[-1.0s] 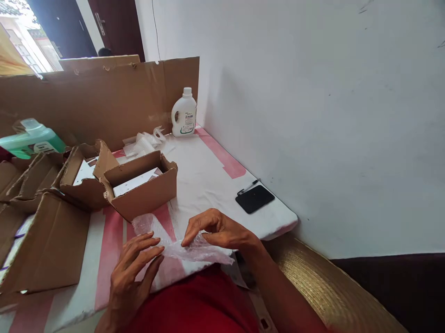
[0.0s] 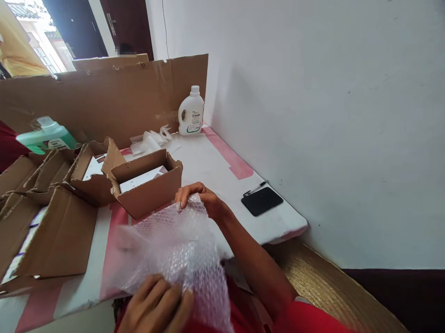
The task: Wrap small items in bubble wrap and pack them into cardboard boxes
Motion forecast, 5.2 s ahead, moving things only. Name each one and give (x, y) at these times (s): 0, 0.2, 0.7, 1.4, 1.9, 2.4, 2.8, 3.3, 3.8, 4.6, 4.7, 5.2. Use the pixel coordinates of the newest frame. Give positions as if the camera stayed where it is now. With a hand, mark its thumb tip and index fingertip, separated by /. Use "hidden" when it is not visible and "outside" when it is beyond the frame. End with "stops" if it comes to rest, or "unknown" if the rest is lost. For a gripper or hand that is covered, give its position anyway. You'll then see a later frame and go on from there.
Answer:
clear bubble wrap sheet: (177, 257) (167, 247) (176, 239) (173, 243) (170, 240) (170, 246) (170, 248) (169, 251) (168, 245) (168, 243) (168, 242) (169, 246)
left hand: (191, 304)/(198, 289) (210, 267)/(213, 259) (152, 244)/(152, 227) (151, 246)/(140, 225) (139, 245)/(124, 228) (131, 289)/(137, 263) (122, 279)/(134, 260) (122, 288)/(129, 274) (130, 265)/(126, 264) (174, 272)/(176, 249) stops
right hand: (191, 198)/(185, 206) (194, 191)/(190, 203) (188, 196)/(184, 195) (166, 233)/(170, 209) (194, 213)/(199, 195) (214, 274)/(204, 232) (220, 254)/(212, 233) (223, 250)/(219, 250) (214, 230)/(217, 237) (212, 225)/(217, 225) (202, 230)/(210, 218) (188, 259)/(195, 227)

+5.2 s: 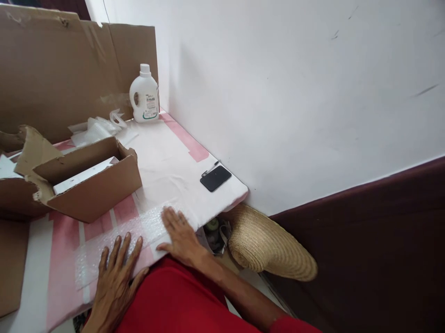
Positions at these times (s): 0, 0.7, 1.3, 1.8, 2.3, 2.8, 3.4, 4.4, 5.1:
clear bubble wrap sheet: (132, 242) (137, 235) (134, 228) (136, 226) (136, 230) (139, 246) (144, 256) (152, 225) (153, 218)
left hand: (140, 267)/(140, 242) (106, 274)/(90, 251) (99, 284)/(105, 268) (113, 278)/(120, 265) (119, 276)/(128, 267) (130, 228)/(136, 218) (154, 201)/(164, 191) (160, 190)/(154, 191) (155, 216)/(158, 203)
right hand: (154, 248)/(158, 216) (165, 237)/(169, 211) (164, 224)/(163, 197) (169, 212)/(161, 188) (134, 257)/(134, 253) (152, 277)/(148, 275) (158, 276)/(156, 278) (167, 252)/(167, 254) (164, 230)/(166, 232)

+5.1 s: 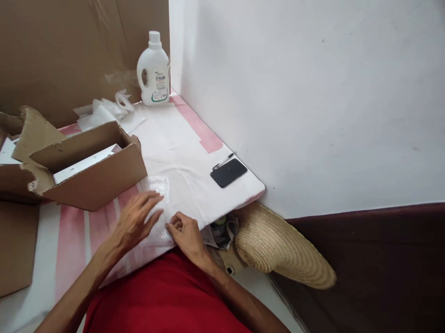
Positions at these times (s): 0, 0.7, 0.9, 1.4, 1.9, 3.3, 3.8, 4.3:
clear bubble wrap sheet: (157, 213) (156, 209) (158, 214) (163, 214) (154, 208) (86, 153) (87, 158) (105, 156)
open cardboard box with white item: (90, 170) (90, 170) (90, 170) (90, 170) (90, 170) (90, 170) (90, 170) (105, 172)
left hand: (159, 212)/(163, 198) (141, 238)/(153, 229) (142, 231)/(149, 226) (154, 227)/(157, 209) (167, 238)/(169, 218) (92, 166)/(100, 164) (76, 160)/(83, 161) (94, 195)/(90, 185)
right hand: (168, 225)/(170, 227) (176, 234)/(163, 219) (174, 230)/(170, 230) (173, 214)/(171, 206) (156, 213)/(151, 201) (105, 162)/(107, 151) (97, 148)/(97, 149) (145, 160)/(143, 151)

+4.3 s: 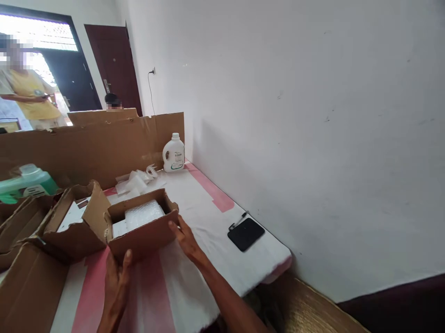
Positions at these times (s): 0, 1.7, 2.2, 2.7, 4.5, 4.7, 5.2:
clear bubble wrap sheet: (144, 215) (203, 162) (207, 164) stops
open cardboard box with white item: (142, 228) (203, 171) (207, 173) stops
open cardboard box with printed white item: (75, 220) (75, 220) (75, 220) (75, 220) (138, 228) stops
clear bubble wrap sheet: hidden hidden hidden hidden (162, 164) (185, 172) (162, 203)
right hand: (173, 219)/(170, 211) (207, 187)/(213, 178) (204, 193)/(207, 188) (111, 185)/(107, 189) (173, 163)/(173, 169) (197, 165)/(192, 172) unknown

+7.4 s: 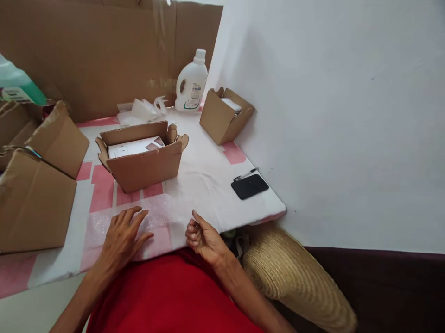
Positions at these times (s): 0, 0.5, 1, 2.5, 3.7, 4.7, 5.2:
clear bubble wrap sheet: (136, 225) (140, 221) (134, 233) (146, 223) (144, 233) (146, 231) (145, 227)
left hand: (150, 230)/(149, 217) (142, 222)/(145, 223) (138, 212)/(133, 223) (112, 215)/(93, 199) (90, 265)/(88, 262) (97, 248)/(92, 247) (135, 249)/(137, 233)
right hand: (192, 210)/(194, 224) (174, 225)/(175, 211) (162, 217)/(156, 210) (183, 199)/(193, 181) (203, 230)/(199, 230) (195, 209)/(204, 220) (195, 207)/(204, 219)

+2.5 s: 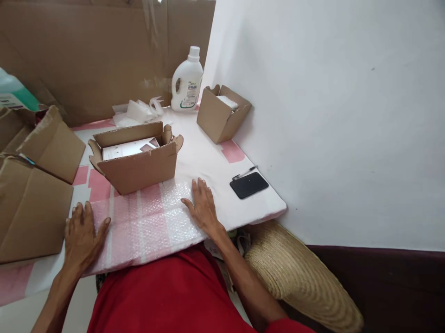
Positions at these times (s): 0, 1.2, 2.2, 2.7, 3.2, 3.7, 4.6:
clear bubble wrap sheet: (143, 225) (140, 235) (143, 233) (141, 230) (144, 232) (147, 229) (150, 228)
left hand: (108, 218)/(88, 203) (86, 269)/(84, 267) (92, 252)/(88, 251) (131, 252)/(133, 235) (153, 254)/(155, 233) (151, 252)/(157, 232) (92, 258)/(83, 266)
right hand: (180, 199)/(190, 181) (201, 230)/(196, 230) (192, 209)/(202, 219) (192, 207)/(202, 219) (147, 258)/(147, 227) (156, 256)/(152, 230) (144, 260)/(143, 238)

